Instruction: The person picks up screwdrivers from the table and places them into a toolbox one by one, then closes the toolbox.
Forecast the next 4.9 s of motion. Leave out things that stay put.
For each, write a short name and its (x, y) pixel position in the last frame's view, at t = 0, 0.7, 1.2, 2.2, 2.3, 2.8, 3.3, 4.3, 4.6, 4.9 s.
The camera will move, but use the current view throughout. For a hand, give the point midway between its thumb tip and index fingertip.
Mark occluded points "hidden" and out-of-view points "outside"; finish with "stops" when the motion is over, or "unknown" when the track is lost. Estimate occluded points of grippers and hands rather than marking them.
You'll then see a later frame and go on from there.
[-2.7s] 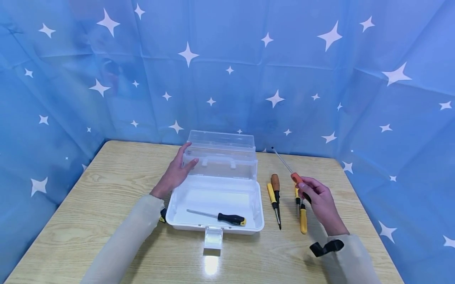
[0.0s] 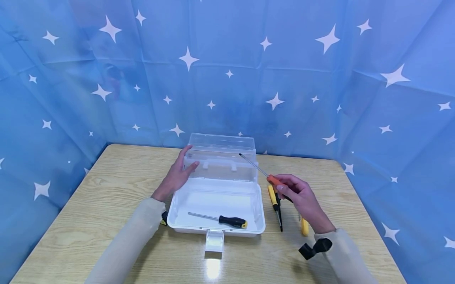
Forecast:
orange and black handled screwdriver: (269, 177) (260, 182) (253, 187) (239, 197) (238, 198) (232, 203) (228, 208) (221, 211) stops
right hand: (282, 182) (274, 184) (266, 190) (253, 199) (253, 200) (245, 205) (241, 209) (232, 212) (229, 213) (227, 213)

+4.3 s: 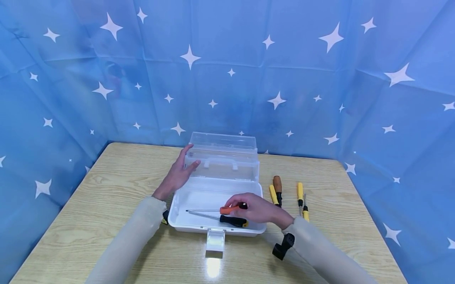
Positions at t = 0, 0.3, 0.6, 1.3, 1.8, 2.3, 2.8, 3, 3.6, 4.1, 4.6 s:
orange and black handled screwdriver: (222, 211) (220, 211) (218, 211) (218, 214) (218, 215) (219, 217) stops

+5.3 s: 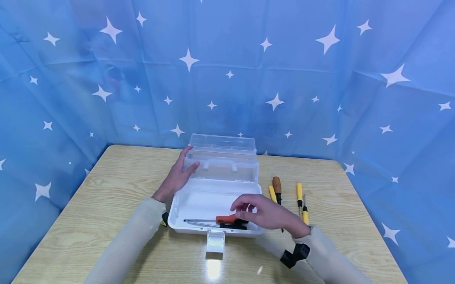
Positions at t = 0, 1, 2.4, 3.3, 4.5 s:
right hand: (240, 214) (258, 204) (273, 185) (283, 176) (281, 179)

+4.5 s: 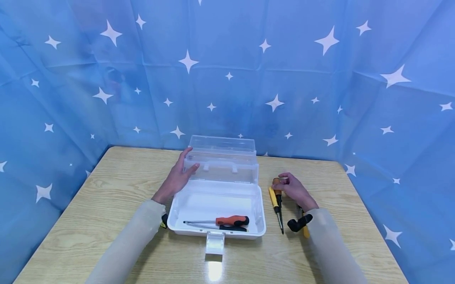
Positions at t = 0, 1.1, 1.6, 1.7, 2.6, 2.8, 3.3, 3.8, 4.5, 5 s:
wooden handled screwdriver with black shaft: (279, 200) (278, 200) (281, 200) (281, 200) (283, 196) (284, 194) (287, 193) (289, 182) (287, 177) (290, 170)
right hand: (281, 180) (280, 181) (281, 180) (281, 180) (286, 176) (289, 173) (298, 170) (308, 168) (310, 172) (310, 173)

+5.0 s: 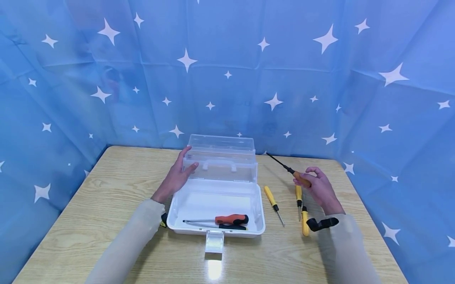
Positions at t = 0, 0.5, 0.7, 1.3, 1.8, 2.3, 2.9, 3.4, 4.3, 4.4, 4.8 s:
wooden handled screwdriver with black shaft: (289, 169) (291, 171) (292, 171) (294, 169) (293, 166) (292, 165) (290, 164) (286, 163) (278, 165) (277, 165) (271, 169)
right hand: (309, 172) (306, 173) (304, 173) (304, 170) (304, 168) (303, 166) (301, 165) (297, 165) (290, 166) (288, 167) (282, 169)

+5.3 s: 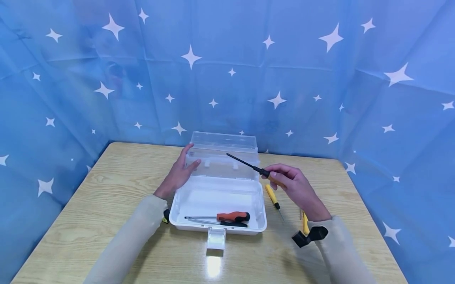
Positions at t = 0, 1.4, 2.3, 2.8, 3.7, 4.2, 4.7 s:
wooden handled screwdriver with black shaft: (262, 171) (238, 187) (229, 201) (226, 205) (223, 208) (222, 212) (222, 212)
right hand: (273, 172) (252, 187) (243, 201) (241, 204) (237, 209) (234, 213) (233, 213)

